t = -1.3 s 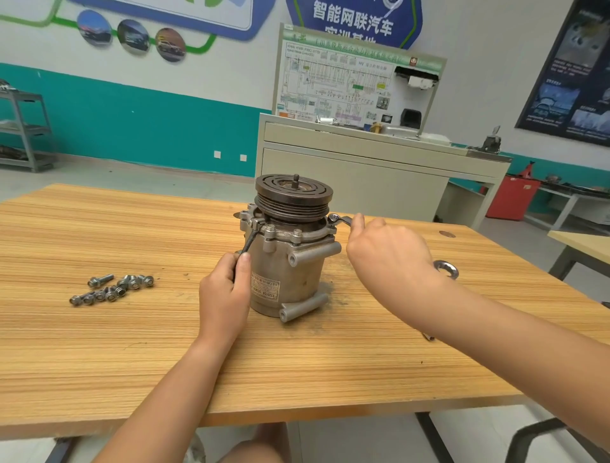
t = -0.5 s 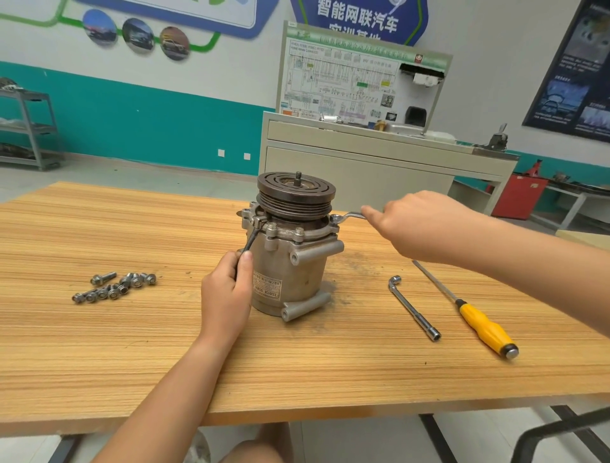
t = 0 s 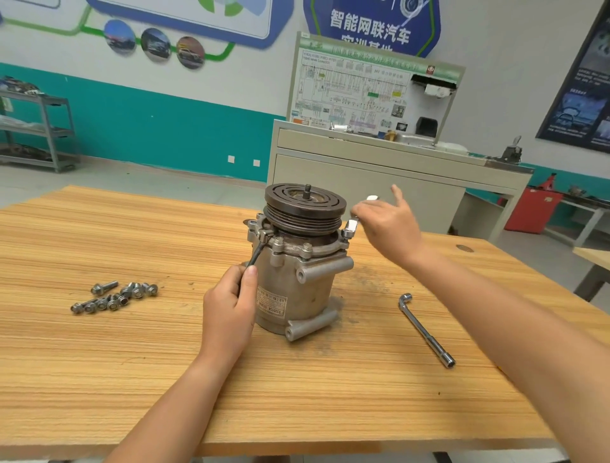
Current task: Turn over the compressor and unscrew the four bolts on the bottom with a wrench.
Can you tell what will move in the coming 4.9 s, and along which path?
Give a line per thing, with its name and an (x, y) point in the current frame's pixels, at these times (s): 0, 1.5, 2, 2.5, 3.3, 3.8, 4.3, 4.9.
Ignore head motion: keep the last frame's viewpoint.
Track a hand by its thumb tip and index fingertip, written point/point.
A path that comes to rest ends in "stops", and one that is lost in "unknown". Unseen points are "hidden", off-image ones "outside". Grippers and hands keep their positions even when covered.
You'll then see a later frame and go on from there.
offset ring wrench: (363, 212) (408, 238) (365, 213) (413, 235) (414, 241) (372, 203) (383, 275) (387, 274)
left hand: (250, 268)/(250, 297) (250, 267)/(249, 294) (249, 268)/(249, 298) (250, 267)/(249, 297) (251, 267)/(252, 296) (244, 262)/(247, 261) (351, 231)/(357, 224) (353, 235)/(346, 237)
right hand: (372, 218)/(360, 217) (376, 242)/(370, 223) (373, 223)/(361, 223) (408, 229)/(390, 200) (383, 236)/(373, 217) (366, 202)/(360, 191) (376, 265)/(374, 253) (374, 270)/(367, 269)

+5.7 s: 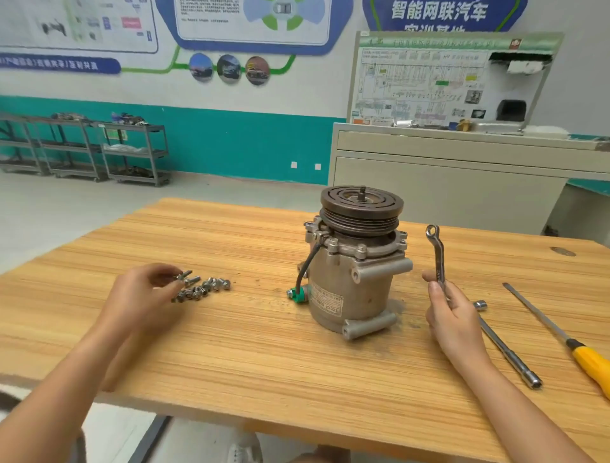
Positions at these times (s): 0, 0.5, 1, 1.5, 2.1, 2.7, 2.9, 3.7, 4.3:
metal compressor with pulley: (356, 263) (356, 263) (356, 261) (363, 268) (380, 270) (376, 269) (369, 268) stops
offset ring wrench: (440, 275) (441, 277) (412, 261) (456, 273) (477, 272) (498, 280) (488, 280) (443, 228) (495, 263)
silver flange bolt: (183, 275) (171, 292) stops
left hand: (179, 282)/(181, 273) (168, 294)/(168, 289) (317, 207)/(336, 213) (328, 230)/(325, 217) (397, 274)/(353, 240) (383, 272)/(321, 229) (359, 265)/(316, 231) (351, 269)/(322, 231) (357, 290)/(324, 241)
right hand: (432, 280)/(419, 271) (433, 284)/(421, 279) (351, 274)/(393, 261) (397, 285)/(427, 269) (434, 266)/(447, 269) (492, 276)/(469, 241) (499, 284)/(451, 229) (456, 231)/(445, 227) (500, 270)/(464, 217)

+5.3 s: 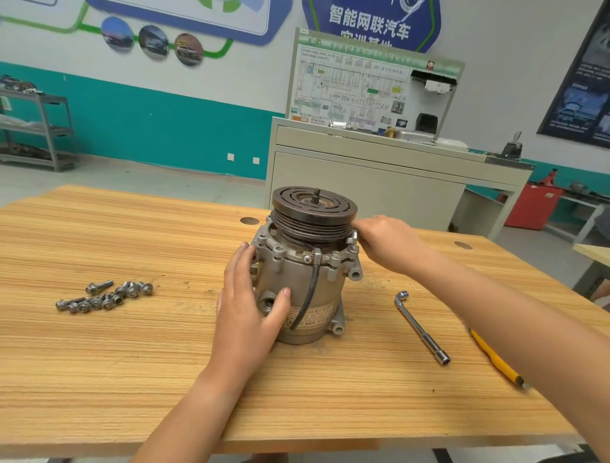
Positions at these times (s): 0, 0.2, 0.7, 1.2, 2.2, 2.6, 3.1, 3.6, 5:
offset ring wrench: (357, 232) (397, 223) (411, 268) (399, 235) (428, 269) (429, 268) (430, 258) (363, 222) (370, 221)
right hand: (357, 228)/(349, 226) (384, 224)/(380, 215) (408, 257)/(376, 222) (406, 235)/(382, 219) (411, 261)/(375, 210) (416, 260)/(379, 214) (402, 252)/(368, 214) (371, 230)/(362, 227) (378, 225)/(366, 223)

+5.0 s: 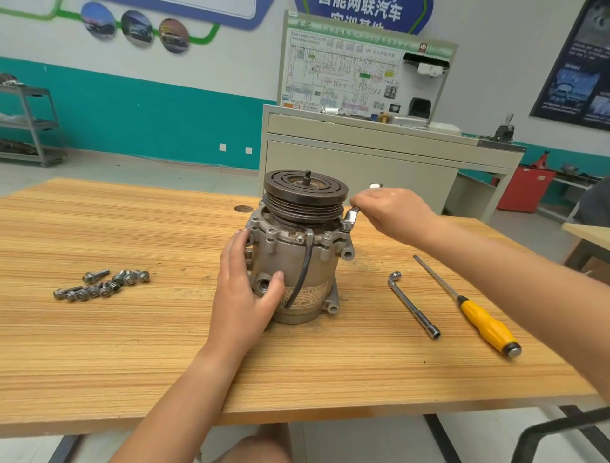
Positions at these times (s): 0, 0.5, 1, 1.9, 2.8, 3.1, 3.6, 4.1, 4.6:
offset ring wrench: (362, 202) (410, 221) (414, 244) (422, 177) (394, 212) (351, 199) (410, 246) (416, 241) (401, 249)
left hand: (279, 271)/(246, 223) (278, 272)/(248, 225) (278, 272)/(249, 225) (276, 271)/(246, 225) (290, 278)/(247, 224) (296, 283)/(247, 223) stops
right hand: (370, 206)/(358, 205) (402, 222)/(390, 194) (396, 237)/(377, 209) (409, 184)/(407, 152) (401, 201)/(364, 188) (360, 199)/(347, 195) (410, 244)/(380, 210) (408, 235)/(370, 192) (393, 242)/(357, 202)

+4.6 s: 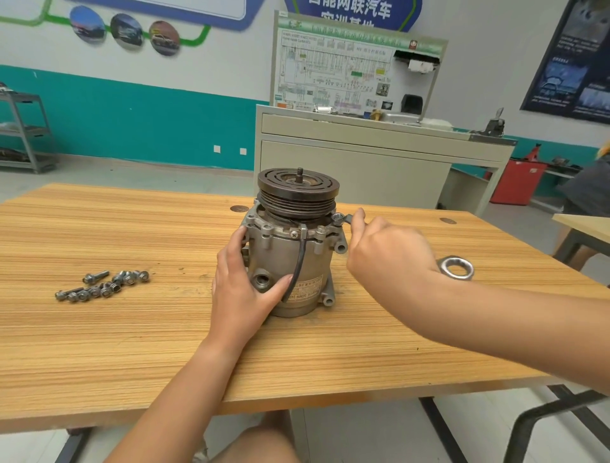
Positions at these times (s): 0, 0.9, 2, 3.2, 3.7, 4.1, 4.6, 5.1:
offset ring wrench: (391, 240) (343, 205) (403, 235) (393, 210) (402, 237) (395, 228) (342, 197) (403, 229)
right hand: (383, 233)/(347, 196) (347, 209)/(337, 205) (377, 229)/(368, 207) (387, 212)/(371, 179) (389, 230)/(365, 202) (377, 223)/(373, 216) (351, 199)/(340, 200) (394, 230)/(386, 213)

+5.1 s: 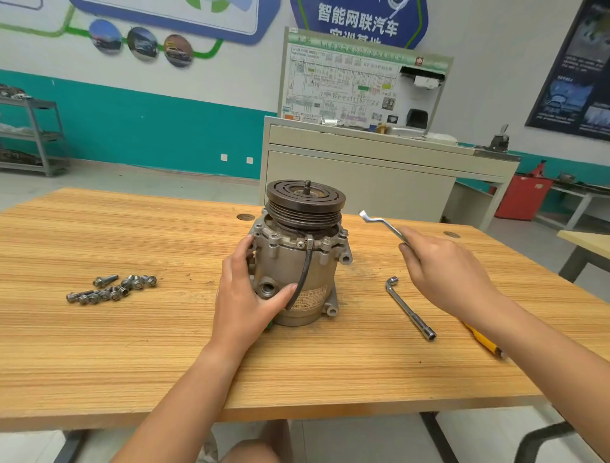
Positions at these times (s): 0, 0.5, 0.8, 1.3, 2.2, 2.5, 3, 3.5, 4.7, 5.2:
offset ring wrench: (406, 242) (406, 250) (407, 245) (345, 219) (404, 250) (388, 224) (354, 207) (413, 255) (366, 214) (409, 248)
right hand: (398, 243)/(390, 227) (397, 243)/(374, 222) (391, 239)/(375, 223) (350, 221)/(338, 215) (394, 245)/(373, 216) (395, 217)/(366, 207) (357, 207)/(351, 206) (402, 248)/(377, 214) (362, 204)/(354, 191) (400, 239)/(363, 201)

